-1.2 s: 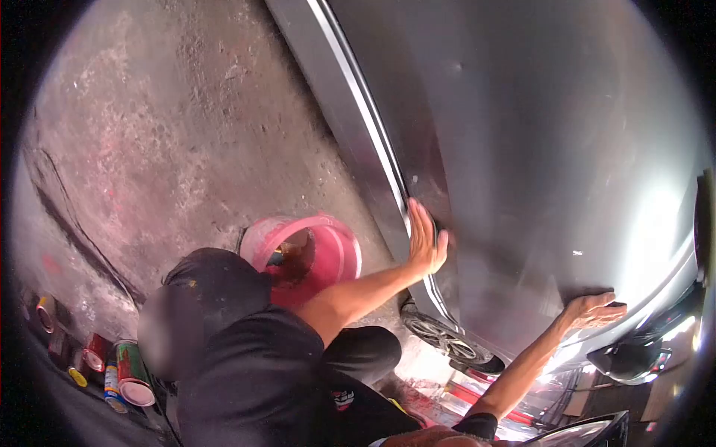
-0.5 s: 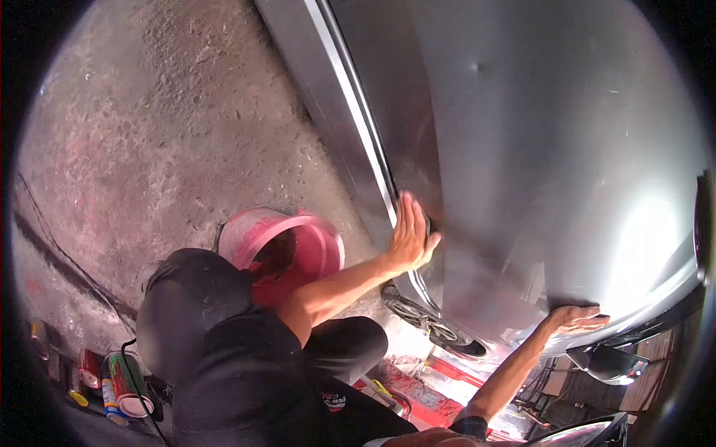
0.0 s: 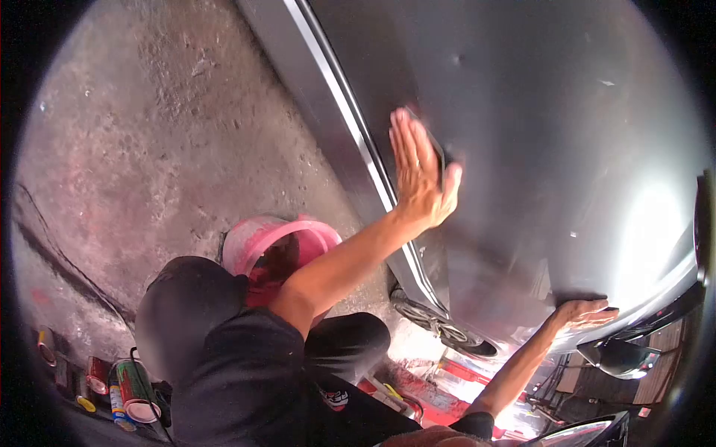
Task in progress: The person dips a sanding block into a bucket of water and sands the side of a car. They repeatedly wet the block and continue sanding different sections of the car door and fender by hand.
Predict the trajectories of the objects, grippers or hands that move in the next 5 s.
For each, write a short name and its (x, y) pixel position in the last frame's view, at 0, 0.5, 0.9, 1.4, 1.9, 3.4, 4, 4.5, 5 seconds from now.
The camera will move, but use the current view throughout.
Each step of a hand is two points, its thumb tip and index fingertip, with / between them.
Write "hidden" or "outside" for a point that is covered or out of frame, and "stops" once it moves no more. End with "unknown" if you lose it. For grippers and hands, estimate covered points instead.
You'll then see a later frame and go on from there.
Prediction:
dark sanding block: (430, 148) (434, 156) (427, 148) (434, 153) (433, 194) (425, 193) (437, 239) (434, 222) (435, 193)
left hand: (456, 174)/(416, 129) (455, 172)/(418, 125) (450, 172)/(413, 127) (456, 165)/(414, 119) (450, 192)/(416, 148) (443, 204)/(407, 168) (452, 239)/(429, 203) (450, 233)/(429, 198) (455, 195)/(420, 152)

